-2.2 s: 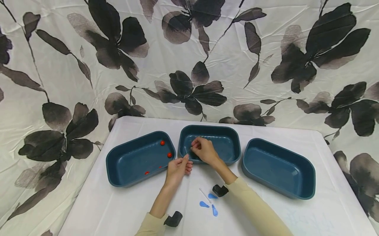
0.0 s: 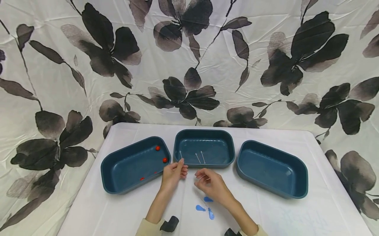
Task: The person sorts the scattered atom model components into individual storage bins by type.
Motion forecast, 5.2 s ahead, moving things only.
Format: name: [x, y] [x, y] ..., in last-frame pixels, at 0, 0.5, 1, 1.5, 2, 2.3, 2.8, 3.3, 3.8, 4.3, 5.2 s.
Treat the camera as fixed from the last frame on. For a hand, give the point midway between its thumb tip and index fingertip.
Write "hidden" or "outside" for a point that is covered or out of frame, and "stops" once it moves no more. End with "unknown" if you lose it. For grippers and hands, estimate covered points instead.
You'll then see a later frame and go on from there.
thin white stick: [201, 199] hidden hidden hidden [196, 192] [195, 189] [198, 184] [198, 175] [198, 165] [196, 157] [191, 154]
right hand: [190, 178] [189, 188] [191, 191] [191, 192] [191, 192] [191, 188] [191, 178] [191, 167] [191, 156] [191, 148] [186, 146]

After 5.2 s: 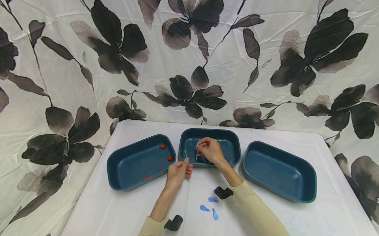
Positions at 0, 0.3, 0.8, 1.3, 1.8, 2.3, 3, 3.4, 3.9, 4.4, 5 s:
thin white stick: [197, 153] [196, 154] [193, 152] [191, 152] [190, 154] stops
left hand: [185, 161] [185, 161] [185, 161] [185, 161] [185, 161] [185, 161] [185, 161] [185, 161] [186, 161] [188, 168] [196, 177]
right hand: [192, 145] [191, 147] [188, 149] [188, 150] [189, 149] [193, 150] [201, 152] [205, 153] [212, 154] [221, 156] [238, 157]

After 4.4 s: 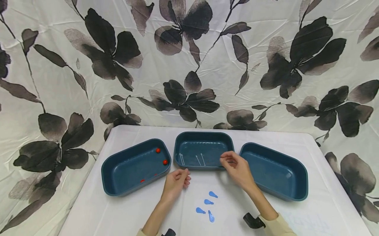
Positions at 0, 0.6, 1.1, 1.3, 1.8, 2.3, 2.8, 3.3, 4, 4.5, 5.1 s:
blue teardrop-shaped piece: [200, 210] [200, 210] [200, 210] [200, 210] [200, 210] [200, 210] [201, 212] [201, 212] [202, 205] [204, 196] [212, 185]
left hand: [184, 170] [191, 180] [194, 189] [195, 192] [199, 200] [200, 207] [199, 212] [198, 212] [199, 204] [200, 196] [208, 185]
right hand: [215, 158] [232, 158] [246, 159] [250, 160] [264, 160] [279, 161] [291, 161] [298, 162] [296, 164] stops

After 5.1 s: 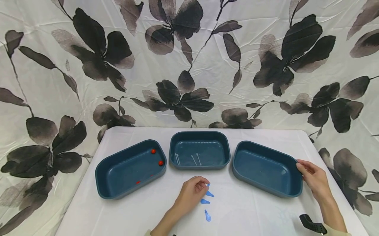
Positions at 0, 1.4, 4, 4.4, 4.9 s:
blue teardrop-shaped piece: [208, 185] [229, 161] hidden hidden hidden
left hand: [203, 184] [224, 160] [245, 168] [247, 166] [250, 165]

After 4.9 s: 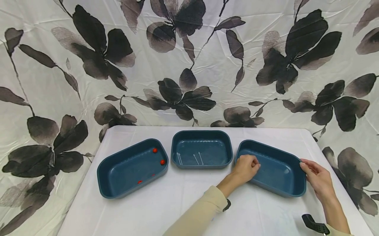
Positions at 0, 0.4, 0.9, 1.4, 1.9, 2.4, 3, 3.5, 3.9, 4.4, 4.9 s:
blue teardrop-shaped piece: [212, 193] [212, 193] [212, 193] [212, 193] [212, 193] [212, 193] [212, 191] [223, 181] [232, 174] [242, 165] [253, 162]
left hand: [252, 165] [250, 166] [242, 168] [230, 173] [220, 182] [213, 191] [212, 191] [218, 181] [227, 173] [236, 166] [247, 163]

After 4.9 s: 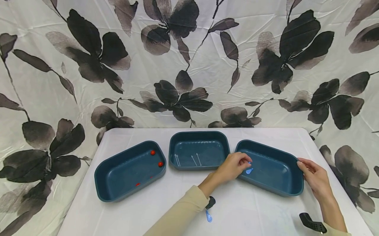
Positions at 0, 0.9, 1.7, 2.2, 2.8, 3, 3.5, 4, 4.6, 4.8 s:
blue teardrop-shaped piece: [249, 163] hidden hidden hidden [254, 177] stops
left hand: [244, 163] [252, 171] [250, 175] [251, 172] [254, 169] [252, 170] [245, 169] [232, 171] [220, 177] [216, 180]

